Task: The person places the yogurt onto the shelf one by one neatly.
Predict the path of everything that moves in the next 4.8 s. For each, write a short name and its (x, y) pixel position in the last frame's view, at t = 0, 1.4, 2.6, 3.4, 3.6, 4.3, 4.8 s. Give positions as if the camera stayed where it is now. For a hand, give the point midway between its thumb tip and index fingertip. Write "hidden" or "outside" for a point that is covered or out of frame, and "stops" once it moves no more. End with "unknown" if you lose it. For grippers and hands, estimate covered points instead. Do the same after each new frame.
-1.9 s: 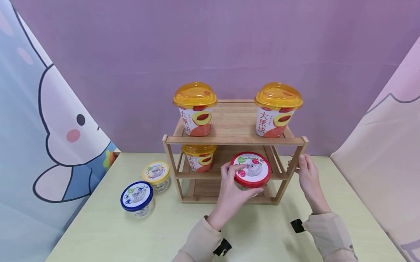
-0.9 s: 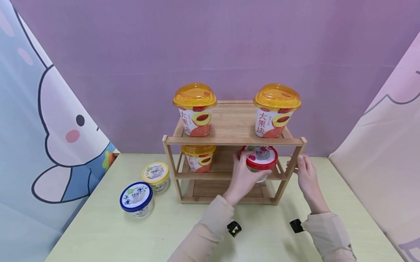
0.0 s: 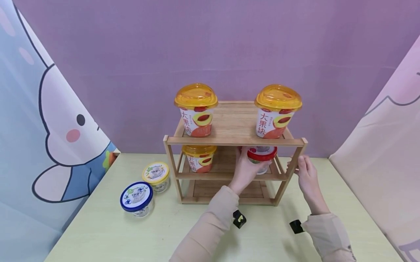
left hand: (259, 147) (254, 163) (220, 195) (177, 198) (168, 199) (142, 202) (139, 204)

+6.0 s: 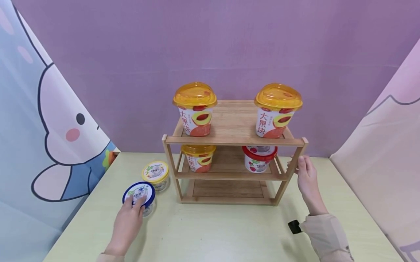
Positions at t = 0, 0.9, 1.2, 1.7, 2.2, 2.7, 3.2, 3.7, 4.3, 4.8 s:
blue-lidded yogurt cup: (140, 199) (142, 199) (141, 200) (141, 199) (141, 198) (140, 198) (150, 198) (164, 198) (184, 200) (201, 202)
left hand: (143, 202) (144, 199) (140, 197) (141, 197) (142, 198) (141, 197) (150, 196) (166, 196) (186, 201) (204, 204)

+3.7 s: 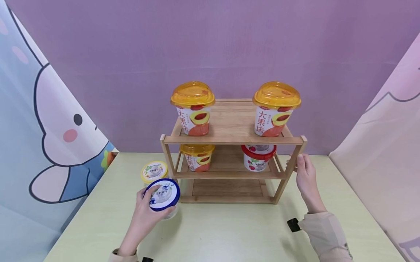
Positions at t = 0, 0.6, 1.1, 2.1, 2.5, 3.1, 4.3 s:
blue-lidded yogurt cup: (163, 198) (183, 199) (201, 201) (237, 203) (246, 201) (252, 196) (257, 191)
left hand: (165, 196) (186, 201) (204, 203) (241, 205) (250, 202) (256, 197) (260, 188)

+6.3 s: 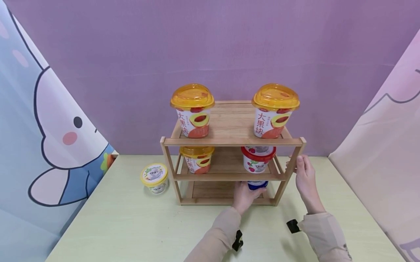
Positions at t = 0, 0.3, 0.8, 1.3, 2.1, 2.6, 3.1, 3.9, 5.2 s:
left hand: (257, 179) (257, 179) (257, 181) (251, 186) (239, 200) (217, 199) (192, 196) (158, 194) (153, 184)

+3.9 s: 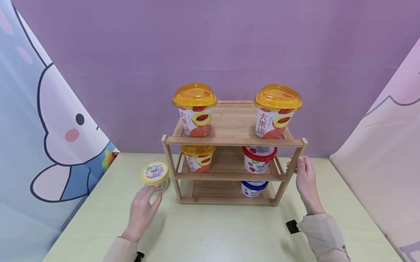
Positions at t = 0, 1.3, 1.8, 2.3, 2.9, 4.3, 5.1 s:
left hand: (159, 192) (153, 182) (154, 181) (156, 180) (159, 179) (155, 174) (156, 175)

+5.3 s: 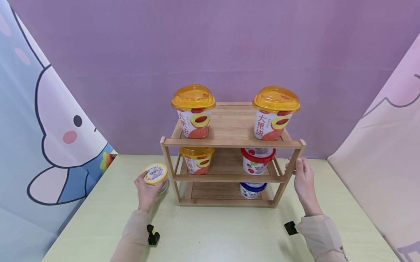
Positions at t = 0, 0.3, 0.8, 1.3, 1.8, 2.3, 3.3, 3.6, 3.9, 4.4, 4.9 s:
small yellow-rimmed yogurt cup: (156, 178) (153, 178) (150, 179) (146, 181) (145, 185) (149, 191) (171, 203) (178, 204) (184, 206) (192, 207) (196, 205)
left hand: (154, 177) (151, 177) (147, 178) (145, 181) (144, 189) (148, 196) (170, 208) (177, 209) (184, 211) (190, 212) (195, 210)

